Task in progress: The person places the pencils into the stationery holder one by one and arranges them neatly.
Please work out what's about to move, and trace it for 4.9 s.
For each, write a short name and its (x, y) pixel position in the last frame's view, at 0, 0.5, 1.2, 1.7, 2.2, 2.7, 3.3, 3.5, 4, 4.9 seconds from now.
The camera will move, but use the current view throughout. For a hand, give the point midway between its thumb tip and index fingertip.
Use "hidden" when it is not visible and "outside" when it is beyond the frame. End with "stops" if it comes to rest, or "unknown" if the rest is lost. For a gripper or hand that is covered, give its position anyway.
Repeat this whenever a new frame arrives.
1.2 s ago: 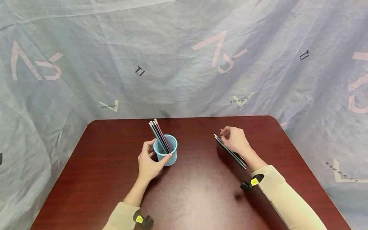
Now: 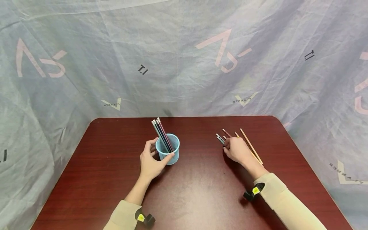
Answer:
green pencil: (232, 152) (232, 152) (231, 150) (223, 141) (205, 128) (192, 129) (180, 122) (178, 121) (174, 122) (167, 133)
right hand: (227, 147) (228, 146) (228, 144) (220, 135) (203, 121) (190, 121) (181, 116) (179, 115) (176, 116) (168, 126)

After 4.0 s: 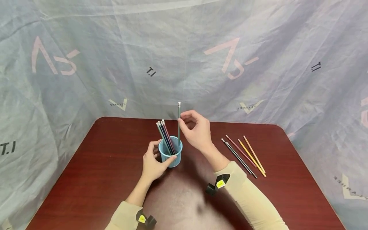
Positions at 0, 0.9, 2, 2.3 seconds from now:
green pencil: (179, 125) (171, 135) (170, 138) (170, 139)
right hand: (181, 118) (172, 128) (171, 132) (173, 131)

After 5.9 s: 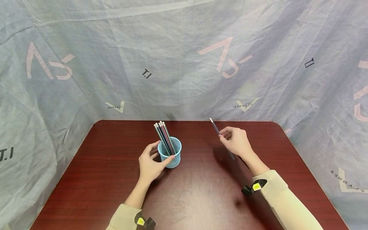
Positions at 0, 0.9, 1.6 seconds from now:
dark blue pencil: (223, 139) (201, 126) (192, 116)
right hand: (222, 135) (202, 124) (194, 116)

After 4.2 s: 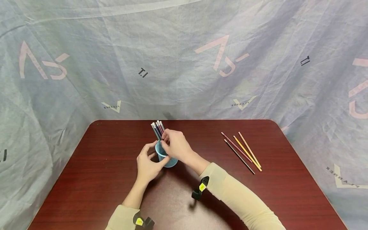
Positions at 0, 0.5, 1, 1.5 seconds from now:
right hand: (164, 140) (164, 141) (171, 136) (212, 128)

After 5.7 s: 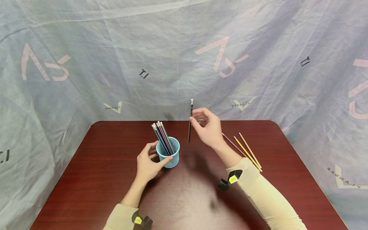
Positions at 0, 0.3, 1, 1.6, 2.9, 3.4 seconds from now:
black pencil: (190, 121) (183, 120) (171, 127) (166, 136) (166, 139) (166, 139)
right hand: (192, 116) (186, 116) (174, 121) (167, 130) (168, 134) (196, 123)

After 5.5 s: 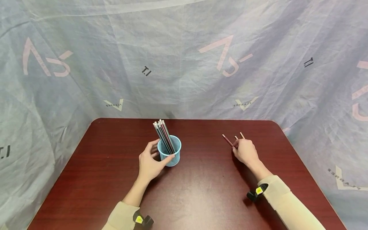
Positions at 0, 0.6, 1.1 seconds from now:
red pencil: (237, 149) (235, 144) (221, 132)
right hand: (236, 146) (234, 141) (219, 129)

